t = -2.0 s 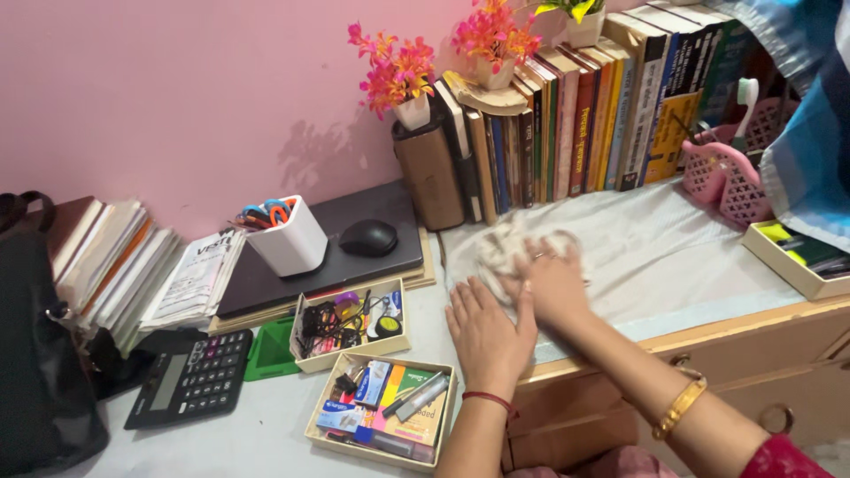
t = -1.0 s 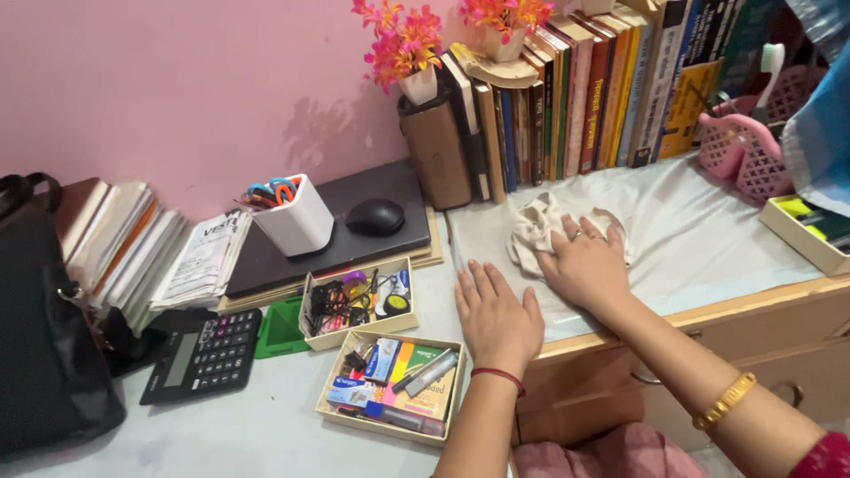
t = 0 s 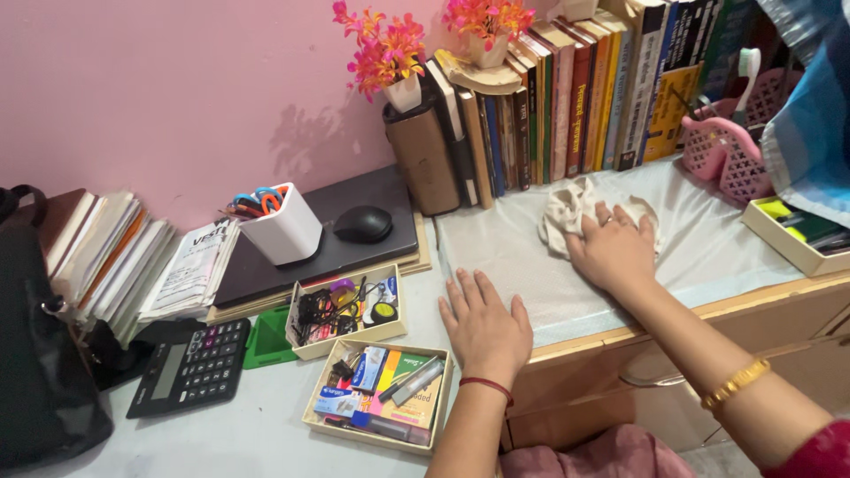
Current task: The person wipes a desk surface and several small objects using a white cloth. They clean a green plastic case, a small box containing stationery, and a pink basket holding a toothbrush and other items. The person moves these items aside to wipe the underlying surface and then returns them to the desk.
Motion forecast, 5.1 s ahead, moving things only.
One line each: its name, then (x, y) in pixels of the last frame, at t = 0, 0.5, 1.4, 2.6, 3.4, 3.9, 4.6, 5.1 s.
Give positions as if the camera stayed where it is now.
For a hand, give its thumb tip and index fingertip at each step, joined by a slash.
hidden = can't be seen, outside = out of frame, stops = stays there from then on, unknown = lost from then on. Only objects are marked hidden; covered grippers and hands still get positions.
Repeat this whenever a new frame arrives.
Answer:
white cloth: (587, 218) (529, 246) (613, 237) (628, 189) (645, 222) (626, 230) (562, 242) (632, 171)
left hand: (516, 299)/(474, 273) (519, 297)/(485, 267) (526, 282)/(497, 264) (558, 268)/(510, 241) (560, 273)/(512, 244) stops
right hand: (570, 235)/(580, 217) (520, 273)/(525, 246) (607, 260)/(619, 249) (615, 193)/(627, 175) (633, 241)/(649, 220) (630, 252)/(636, 224) (570, 268)/(567, 241) (611, 190)/(627, 174)

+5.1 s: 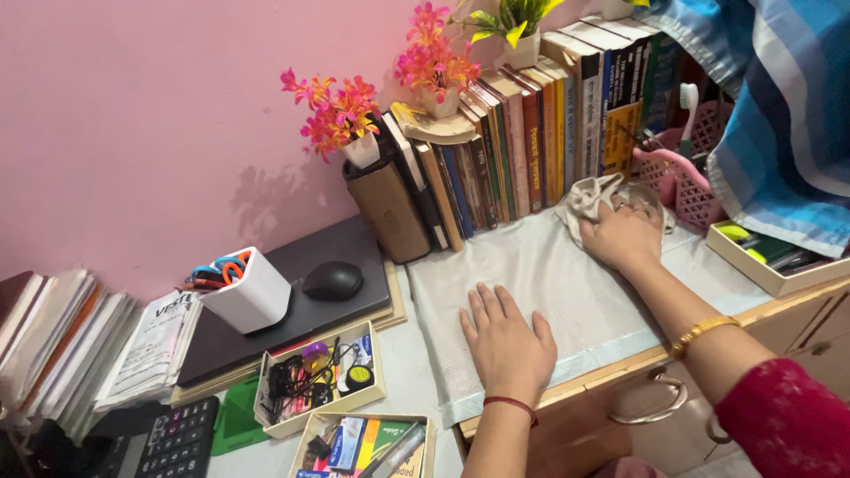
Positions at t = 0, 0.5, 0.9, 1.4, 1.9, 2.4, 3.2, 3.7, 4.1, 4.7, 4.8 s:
white cloth: (600, 202) (540, 273) (515, 226) (514, 257) (522, 330) (428, 266) (526, 372) (481, 244) (503, 279) (622, 247) (602, 259)
left hand: (536, 315)/(494, 288) (536, 319)/(496, 291) (540, 318)/(498, 290) (540, 318)/(498, 291) (480, 304)/(459, 291) (451, 294)/(422, 296) (447, 297)/(431, 287) (481, 297)/(453, 296) (508, 294)/(472, 270) (501, 291)/(481, 274) (502, 292)/(481, 277)
right hand: (583, 222)/(596, 204) (557, 302)/(538, 281) (507, 247)/(508, 223) (523, 293)/(512, 263) (543, 367)/(518, 344) (440, 291)/(436, 274) (545, 374)/(524, 362) (488, 273)/(484, 251) (518, 338)/(507, 315) (622, 273)/(626, 255) (605, 288)/(612, 268)

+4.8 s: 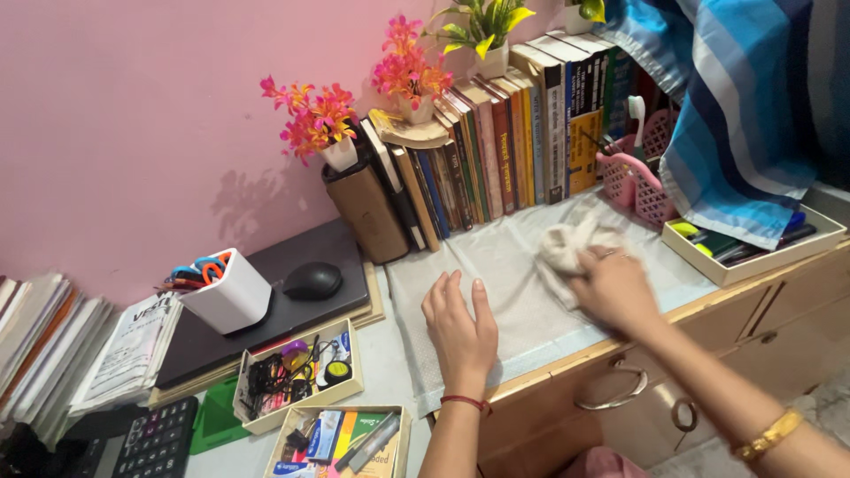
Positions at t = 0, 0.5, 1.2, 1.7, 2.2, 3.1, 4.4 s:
white cloth: (571, 252) (515, 328) (511, 325) (512, 324) (512, 325) (496, 279) (502, 296)
pink basket with toothbrush and small items: (637, 178) (637, 178) (626, 168) (531, 211) (507, 230) (509, 228) (502, 234)
left hand: (477, 284)/(458, 271) (485, 289)/(464, 287) (487, 306)/(466, 295) (486, 304)/(465, 295) (477, 298)/(458, 295) (518, 305)/(505, 272) (500, 286)/(482, 273)
right hand: (574, 280)/(580, 261) (566, 227)/(579, 198) (635, 180)/(641, 179) (548, 224)/(552, 211) (541, 236)/(572, 192) (533, 269)/(541, 193) (531, 272)/(537, 201)

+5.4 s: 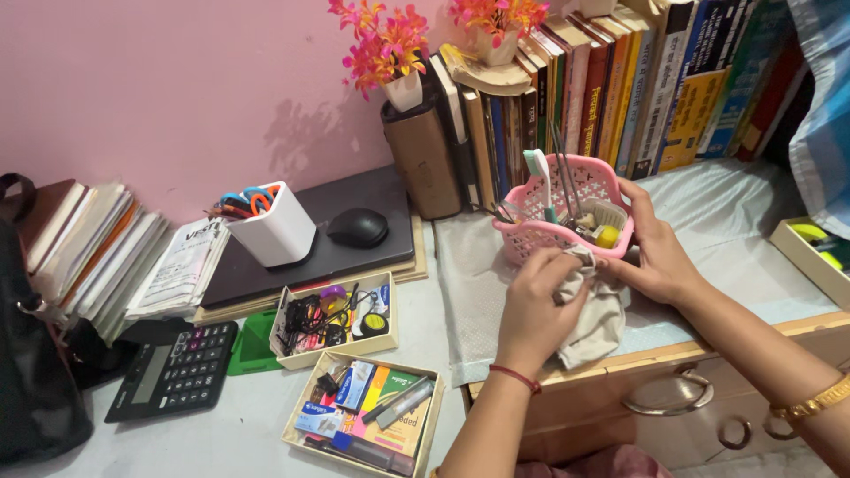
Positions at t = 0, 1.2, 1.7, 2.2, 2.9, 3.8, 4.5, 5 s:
white cloth: (590, 312) (523, 276) (560, 303) (594, 325) (596, 327) (601, 327) (561, 284) (557, 282)
left hand: (584, 283)/(575, 262) (490, 246)/(479, 246) (517, 253)/(502, 249) (583, 287)/(571, 272) (586, 301)/(585, 284) (587, 298)/(585, 278) (541, 264)/(507, 236) (528, 278)/(516, 239)

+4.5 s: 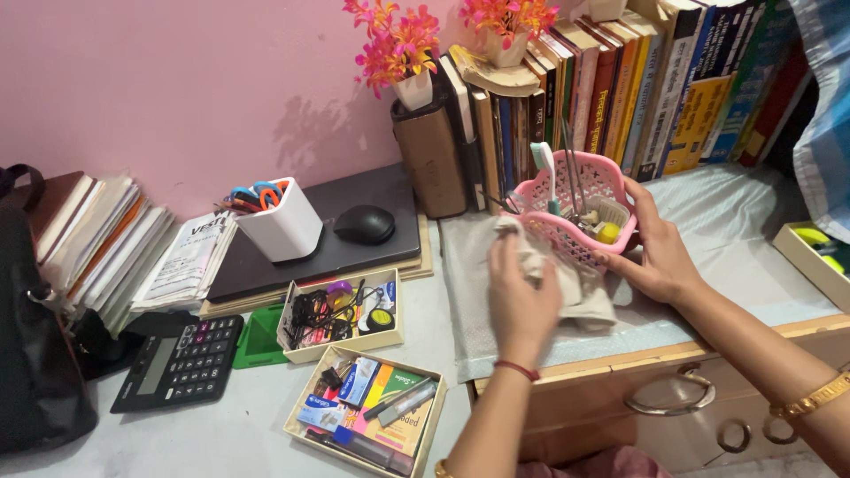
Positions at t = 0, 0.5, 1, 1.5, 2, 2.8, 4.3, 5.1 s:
white cloth: (566, 281) (561, 279) (604, 282) (572, 280) (588, 279) (591, 289) (610, 315) (614, 314)
left hand: (546, 261)/(513, 233) (533, 275)/(521, 236) (597, 277)/(598, 237) (541, 268)/(548, 236) (569, 282)/(580, 242) (577, 288)/(589, 255) (595, 307)/(607, 288) (595, 293)/(605, 264)

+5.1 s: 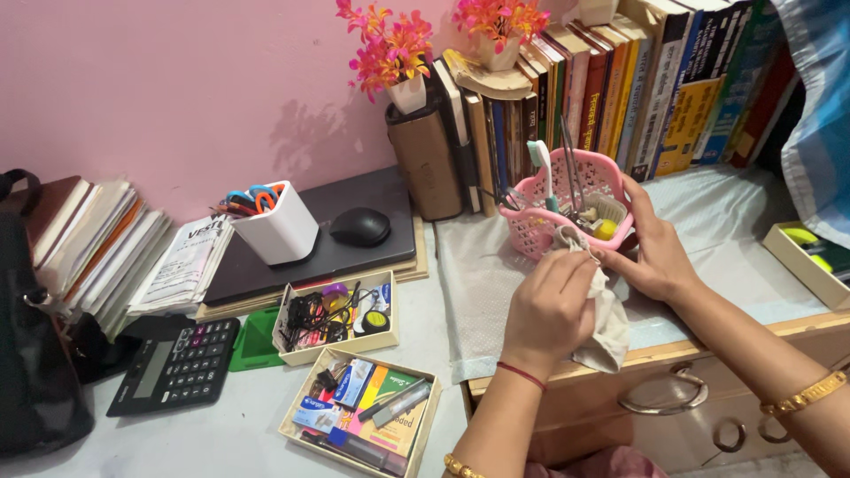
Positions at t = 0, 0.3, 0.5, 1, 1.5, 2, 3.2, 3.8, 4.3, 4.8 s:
white cloth: (603, 313) (595, 318) (582, 291) (570, 299) (566, 300) (554, 290) (551, 293) (550, 294) (577, 304) (581, 304)
left hand: (585, 293)/(594, 265) (571, 292)/(576, 274) (554, 277)/(552, 253) (537, 270)/(538, 251) (537, 273)/(540, 255) (532, 275)/(530, 254) (522, 264)/(526, 233) (526, 263)/(527, 241) (547, 260)/(543, 238) (566, 284)/(562, 259)
right hand: (593, 252)/(620, 174) (590, 255)/(619, 174) (593, 255)/(622, 175) (592, 254)/(619, 175) (591, 253)/(619, 173) (588, 253)/(617, 172) (586, 254)/(615, 173) (580, 257)/(624, 185) (612, 224)/(609, 205) (616, 217)/(606, 206)

